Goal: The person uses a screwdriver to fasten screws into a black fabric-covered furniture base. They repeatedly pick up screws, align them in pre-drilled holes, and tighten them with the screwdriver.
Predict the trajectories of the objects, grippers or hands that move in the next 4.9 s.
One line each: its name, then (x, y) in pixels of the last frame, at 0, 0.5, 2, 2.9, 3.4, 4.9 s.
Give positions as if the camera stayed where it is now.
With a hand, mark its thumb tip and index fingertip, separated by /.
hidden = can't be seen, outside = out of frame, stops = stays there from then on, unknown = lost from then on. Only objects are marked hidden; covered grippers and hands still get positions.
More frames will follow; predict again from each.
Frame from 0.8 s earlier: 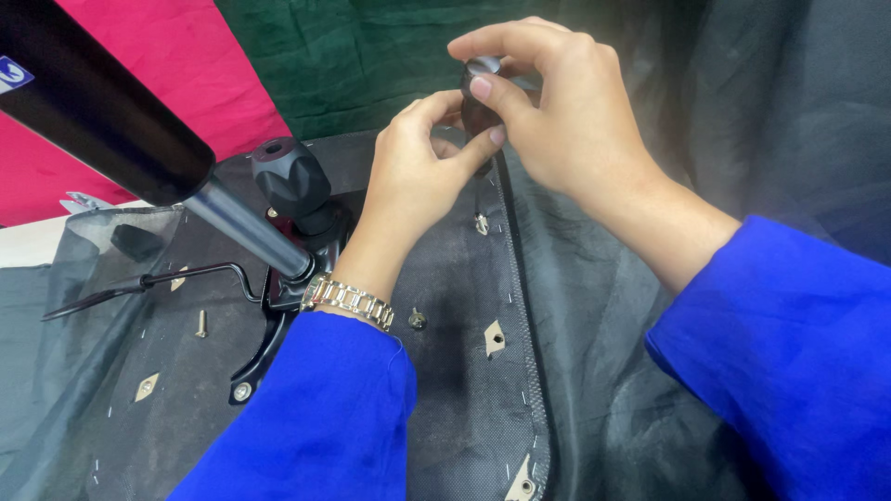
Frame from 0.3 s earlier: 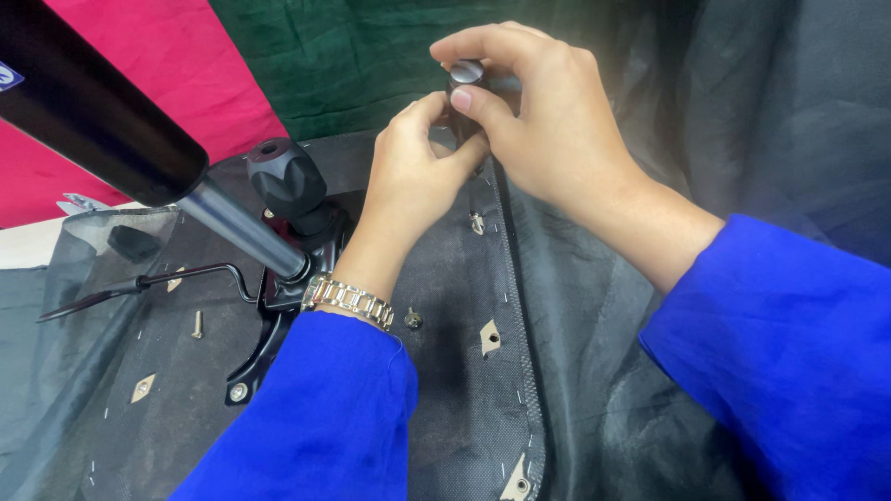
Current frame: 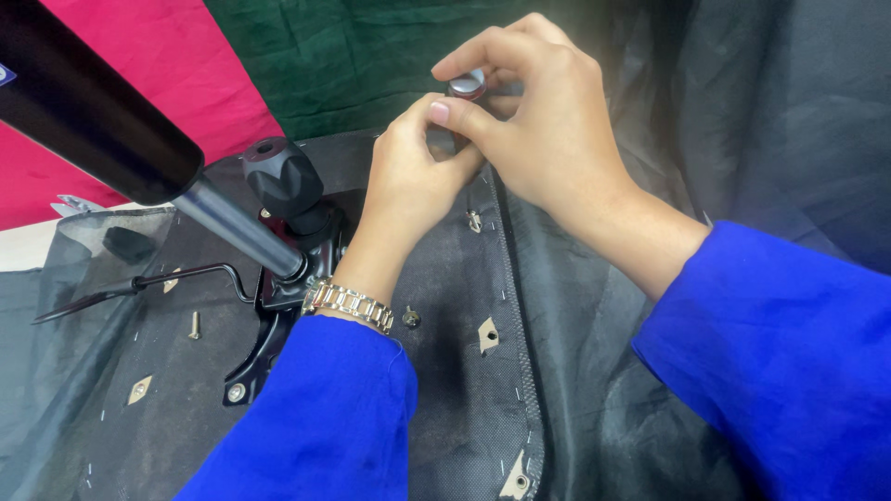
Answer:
black and red screwdriver with silver cap: (464, 103) (454, 107) (449, 112) (468, 131) (518, 149) (225, 367)
left hand: (489, 139)/(469, 112) (483, 139)/(468, 120) (479, 140)/(469, 127) (497, 143)/(471, 148) (505, 266)/(486, 225) (261, 387)/(283, 386)
right hand: (437, 106)/(440, 67) (434, 107)/(433, 63) (439, 121)/(425, 67) (465, 94)/(457, 80) (519, 71)/(529, 69) (182, 420)/(183, 367)

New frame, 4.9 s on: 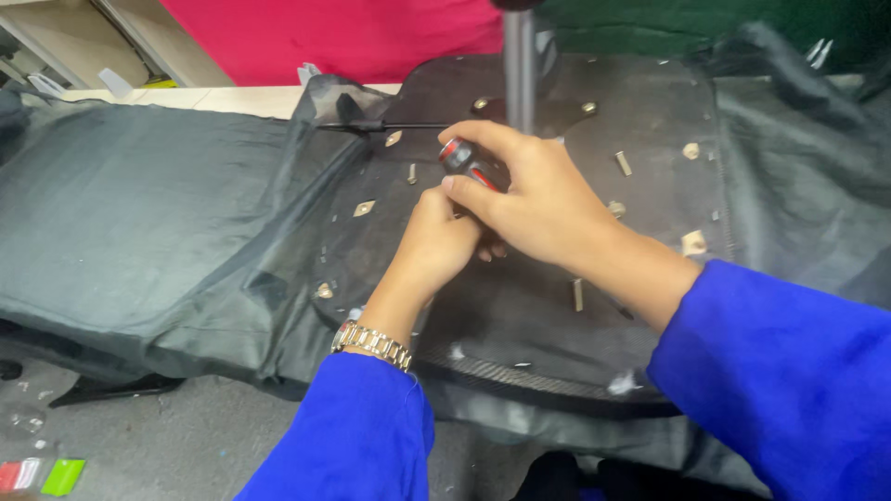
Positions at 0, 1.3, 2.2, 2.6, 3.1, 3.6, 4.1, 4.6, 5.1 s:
black and red screwdriver with silver cap: (477, 173) (385, 128) (404, 122) (401, 123) (402, 122) (412, 113) (428, 98) (444, 110) (441, 109)
left hand: (487, 206)/(504, 212) (404, 172)/(413, 163) (414, 163)/(418, 159) (419, 168)/(423, 166) (425, 171)/(426, 166) (425, 169)/(428, 160) (440, 165)/(439, 158) (461, 164)/(456, 159) (456, 163)/(456, 154)
right hand: (457, 195)/(453, 158) (341, 55)/(364, 43) (388, 69)/(382, 87) (369, 54)/(379, 69) (369, 71)/(376, 61) (373, 63)/(394, 37) (372, 45)/(396, 37) (402, 47)/(409, 67) (431, 4)/(423, 45)

